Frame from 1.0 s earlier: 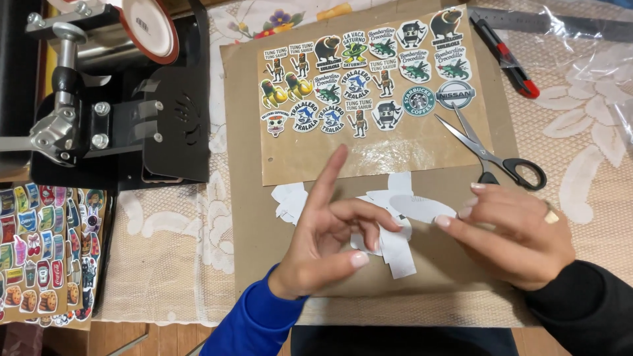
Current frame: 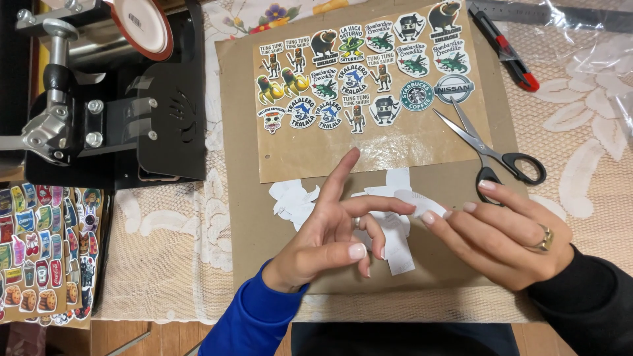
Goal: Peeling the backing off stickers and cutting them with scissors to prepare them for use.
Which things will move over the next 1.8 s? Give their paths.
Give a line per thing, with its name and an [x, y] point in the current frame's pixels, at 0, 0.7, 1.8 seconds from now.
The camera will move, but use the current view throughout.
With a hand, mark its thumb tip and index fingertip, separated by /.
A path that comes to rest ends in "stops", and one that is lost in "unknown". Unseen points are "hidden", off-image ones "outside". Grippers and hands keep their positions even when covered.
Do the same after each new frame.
black-handled scissors: [489, 151] [489, 151] [544, 185]
small white sticker backing piece: [420, 205] [395, 227] hidden
left hand: [365, 249]/[358, 150] [399, 238]/[350, 152] [347, 247]/[358, 221]
right hand: [462, 210]/[431, 212] [423, 245]/[411, 240] [490, 220]/[511, 182]

